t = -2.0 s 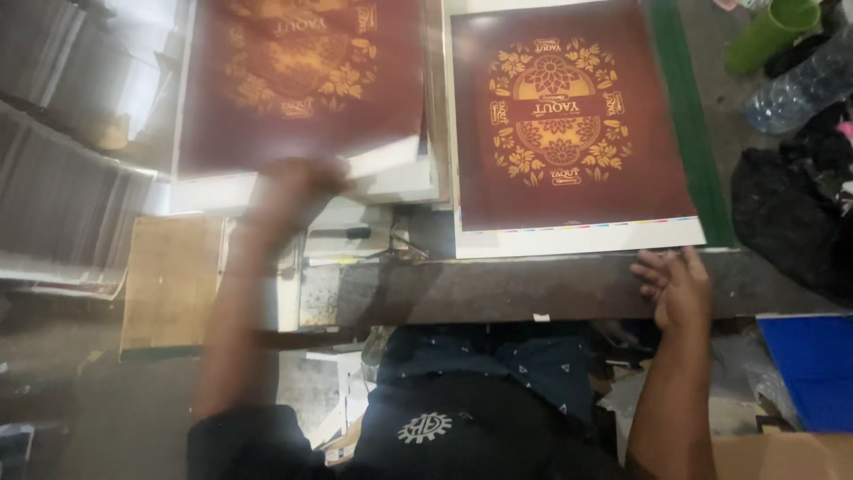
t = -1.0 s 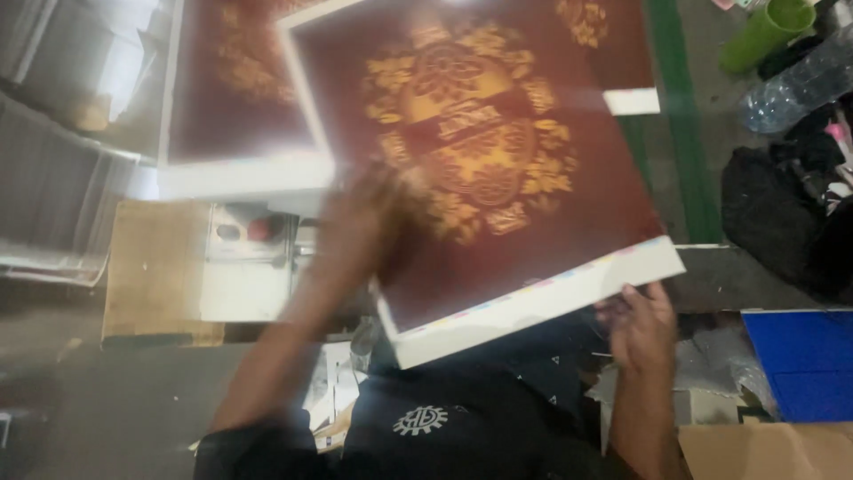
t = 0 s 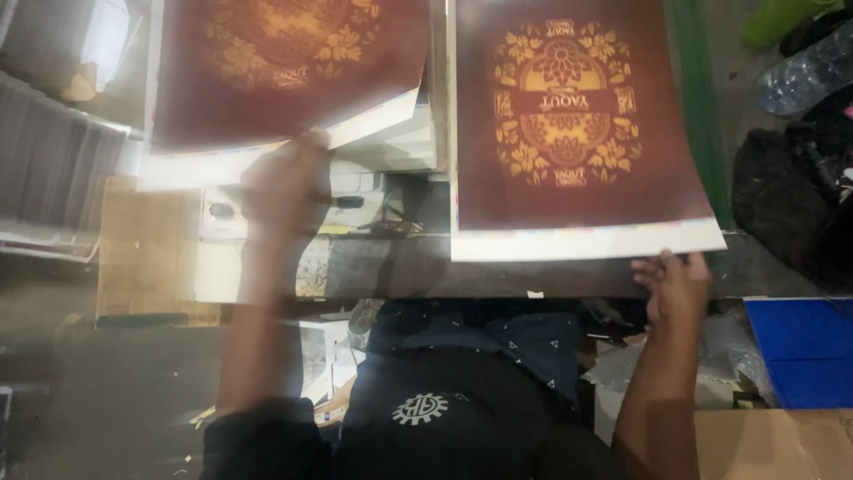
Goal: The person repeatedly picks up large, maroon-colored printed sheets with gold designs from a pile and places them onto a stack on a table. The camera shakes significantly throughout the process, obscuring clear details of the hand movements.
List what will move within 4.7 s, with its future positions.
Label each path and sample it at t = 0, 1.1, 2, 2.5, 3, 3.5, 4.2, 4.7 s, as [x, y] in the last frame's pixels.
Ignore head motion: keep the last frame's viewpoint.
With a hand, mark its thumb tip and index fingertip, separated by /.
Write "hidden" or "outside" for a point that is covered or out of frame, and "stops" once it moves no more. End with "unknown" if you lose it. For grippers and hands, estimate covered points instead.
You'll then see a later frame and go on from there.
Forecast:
maroon sheet with gold design: [564, 101] [625, 9] hidden hidden hidden hidden hidden hidden
maroon sheet with gold design: [293, 21] [499, 110] [563, 125] [596, 3] [596, 3] [596, 3] hidden hidden
maroon sheet with gold design: hidden [266, 7] [301, 19] [347, 44] [429, 92] [555, 147] [561, 113] [540, 8]
maroon sheet with gold design: hidden hidden hidden [178, 59] [178, 59] [178, 59] [301, 18] [376, 69]
left hand: [308, 162]/[317, 138] [376, 156]/[383, 147] [333, 137]/[333, 138] [425, 222]/[417, 210] [493, 256]/[489, 234] [358, 155]/[329, 105] [352, 152]/[352, 151] [494, 264]/[485, 253]
right hand: [664, 250]/[669, 233] [634, 275]/[641, 259] [650, 267]/[656, 255] [624, 258]/[627, 241] [577, 257]/[575, 248] [674, 308]/[681, 293] [659, 247]/[666, 234] [565, 268]/[563, 246]

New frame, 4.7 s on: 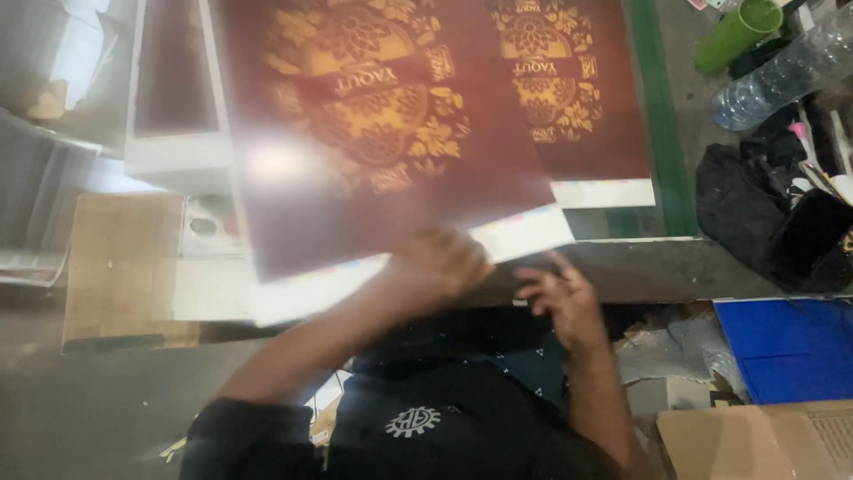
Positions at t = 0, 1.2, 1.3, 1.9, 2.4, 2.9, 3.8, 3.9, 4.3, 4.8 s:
maroon sheet with gold design: [365, 80] [547, 171] [538, 167] [559, 26] [559, 26] [559, 26] hidden hidden hidden hidden
maroon sheet with gold design: [176, 53] [253, 39] [262, 38] [290, 44] [396, 94] [535, 156] [544, 122] [545, 110] [561, 43] [561, 43]
maroon sheet with gold design: hidden hidden hidden [151, 70] [151, 70] [151, 70] [289, 34] [296, 36] [353, 75] [464, 121]
left hand: [481, 269]/[472, 258] [288, 105]/[291, 121] [308, 130]/[308, 138] [392, 214]/[382, 203] [497, 289]/[486, 269] [344, 168]/[321, 119] [357, 172]/[353, 176] [359, 175]/[354, 182] [460, 271]/[458, 263] [389, 184]/[388, 173]
right hand: [551, 273]/[548, 251] [666, 325]/[671, 312] [659, 317]/[661, 305] [640, 274]/[655, 261] [541, 259]/[537, 246] [657, 309]/[662, 295] [640, 256]/[645, 245] [636, 247]/[635, 237] [541, 275]/[539, 252] [610, 276]/[612, 261]

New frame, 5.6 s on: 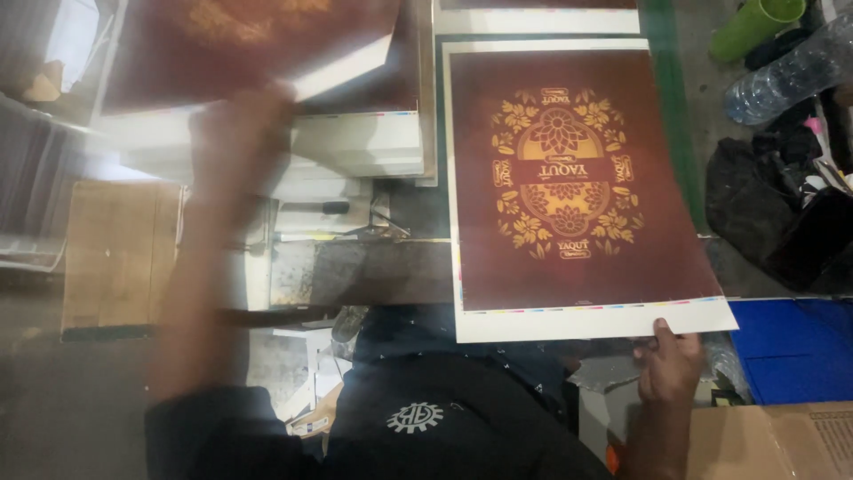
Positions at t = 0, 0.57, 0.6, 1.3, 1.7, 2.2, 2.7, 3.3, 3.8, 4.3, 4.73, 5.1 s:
maroon sheet with gold design: [564, 171] [547, 85] [547, 85] [547, 85] [547, 85] [547, 85] hidden hidden hidden hidden hidden hidden
maroon sheet with gold design: [253, 13] [286, 9] [291, 16] [412, 104] [545, 133] [566, 176] [551, 93] outside outside outside hidden hidden
maroon sheet with gold design: hidden [122, 55] [122, 55] [122, 55] [122, 55] [263, 1] outside outside [380, 53] [566, 90] [575, 83] [596, 43]
left hand: [292, 110]/[291, 114] [361, 184]/[352, 178] [363, 190]/[354, 184] [459, 249]/[452, 221] [353, 153]/[326, 106] [336, 130]/[317, 123] [338, 150]/[326, 132] [338, 150]/[343, 136] [466, 250]/[463, 224] [356, 156]/[323, 98] [303, 140]/[307, 120] [350, 169]/[332, 152]
right hand: [662, 321]/[662, 313] [629, 243]/[636, 229] [628, 246]/[637, 232] [557, 261]/[551, 251] [651, 300]/[655, 286] [662, 331]/[661, 322] [628, 232]/[632, 221] [572, 240]/[572, 220] [537, 234]/[533, 220] [654, 274]/[662, 258] [651, 235]/[657, 219] [642, 189]/[647, 177]

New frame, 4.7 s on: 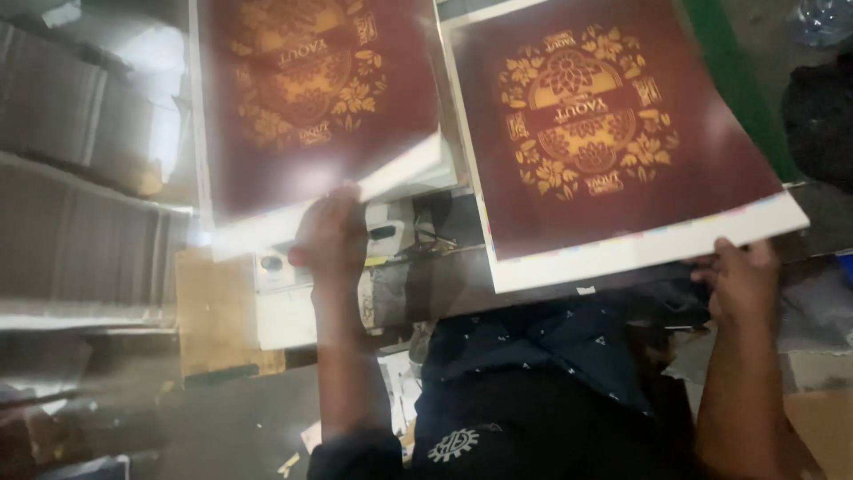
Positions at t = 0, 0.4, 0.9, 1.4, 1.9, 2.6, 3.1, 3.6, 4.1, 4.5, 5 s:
maroon sheet with gold design: [584, 111] [597, 72] [709, 8] [709, 8] hidden hidden hidden hidden hidden hidden hidden
maroon sheet with gold design: [304, 56] [363, 67] [457, 73] [526, 129] [622, 125] [575, 60] outside hidden hidden hidden hidden
maroon sheet with gold design: hidden hidden [300, 170] [300, 170] [371, 70] [379, 108] [529, 87] [609, 104] [622, 146] [609, 99] [750, 52]
maroon sheet with gold design: hidden hidden hidden hidden hidden hidden [374, 54] [374, 54] [379, 51] [377, 52] [516, 123]
left hand: [351, 206]/[351, 189] [392, 223]/[375, 211] [496, 237]/[501, 221] [486, 252]/[484, 231] [386, 215]/[387, 185] [391, 241]/[396, 216] [515, 251]/[522, 226] [412, 189]/[368, 149] [389, 171]/[372, 171] [357, 150]/[361, 150] [522, 245]/[526, 225]
right hand: [718, 242]/[721, 223] [696, 194]/[701, 182] [563, 264]/[555, 235] [664, 259]/[670, 235] [752, 283]/[763, 261] [682, 161]/[689, 145] [575, 253]/[575, 208] [730, 265]/[747, 241] [738, 274]/[754, 251] [710, 205]/[724, 186] [571, 245]/[564, 211]

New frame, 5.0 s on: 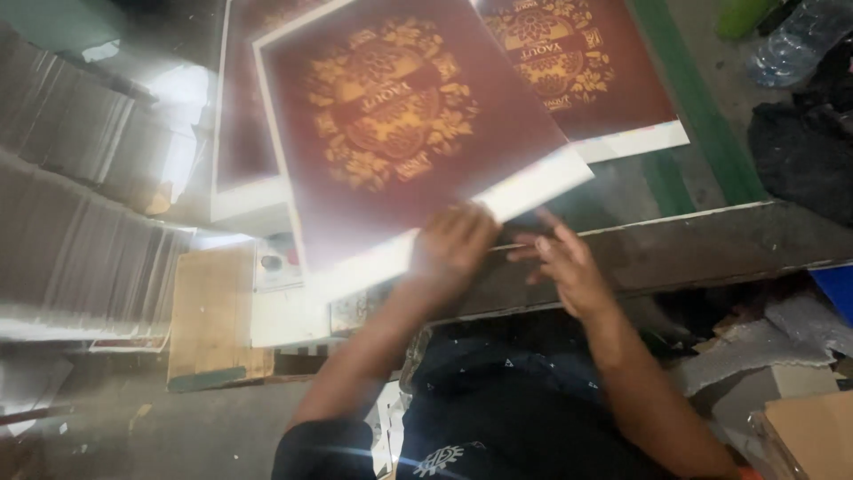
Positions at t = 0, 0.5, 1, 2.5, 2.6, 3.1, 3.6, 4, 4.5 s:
maroon sheet with gold design: [392, 99] [497, 119] [597, 159] hidden hidden [520, 37] hidden hidden hidden
maroon sheet with gold design: [240, 107] [240, 107] [313, 60] [527, 123] [556, 136] [583, 157] [554, 116] [519, 56] [519, 56]
maroon sheet with gold design: hidden hidden hidden [314, 59] [314, 59] [305, 65] [323, 87] [359, 103] [456, 115]
left hand: [486, 240]/[488, 220] [389, 175]/[370, 149] [365, 177]/[349, 153] [387, 183]/[370, 146] [374, 188]/[353, 144] [325, 141]/[325, 152] [385, 200]/[377, 192] [461, 234]/[454, 214] [429, 191]/[419, 183]
right hand: [540, 242]/[536, 212] [656, 247]/[662, 227] [744, 296]/[753, 282] [690, 264]/[699, 241] [715, 277]/[726, 255] [735, 297]/[745, 280] [692, 219]/[696, 205] [606, 250]/[611, 229] [643, 245]/[644, 232]

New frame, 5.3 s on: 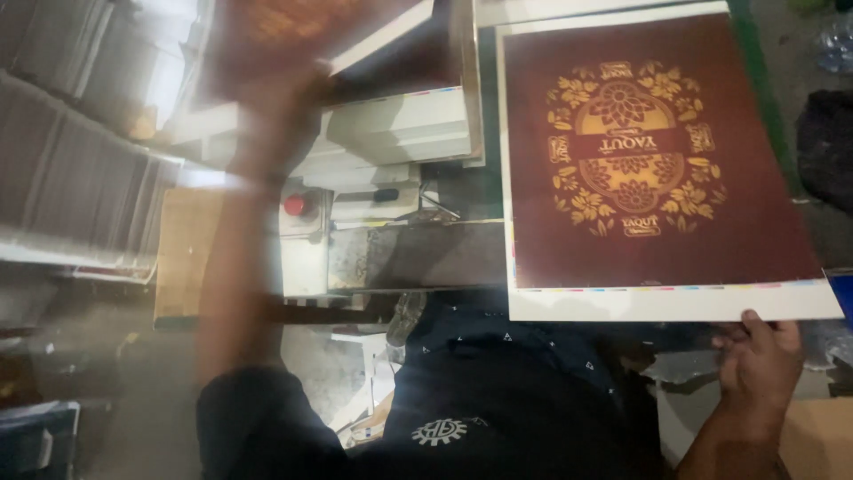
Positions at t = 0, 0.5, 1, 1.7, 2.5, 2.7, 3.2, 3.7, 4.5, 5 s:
maroon sheet with gold design: [629, 147] [598, 81] [599, 10] hidden hidden hidden hidden hidden hidden hidden
maroon sheet with gold design: [307, 16] [348, 26] [401, 52] [595, 106] [604, 100] [602, 69] [639, 5] hidden hidden hidden
maroon sheet with gold design: hidden hidden [226, 42] [226, 42] [363, 28] [376, 33] [457, 71] [605, 100] [619, 122] [608, 51]
maroon sheet with gold design: hidden hidden hidden hidden hidden hidden [257, 15] [257, 15] [351, 7] [387, 52]
left hand: [333, 85]/[334, 89] [398, 177]/[395, 165] [495, 226]/[489, 211] [381, 139]/[361, 85] [408, 173]/[412, 160] [421, 190]/[422, 172] [546, 268]/[543, 240] [399, 141]/[377, 84] [384, 135]/[389, 133] [460, 209]/[456, 196]
right hand: [749, 312]/[757, 297] [709, 210]/[716, 191] [578, 239]/[579, 210] [732, 282]/[743, 262] [703, 240]/[714, 224] [699, 207]/[702, 194] [561, 253]/[552, 238] [723, 280]/[735, 258] [718, 265]/[732, 245] [670, 242]/[677, 223]

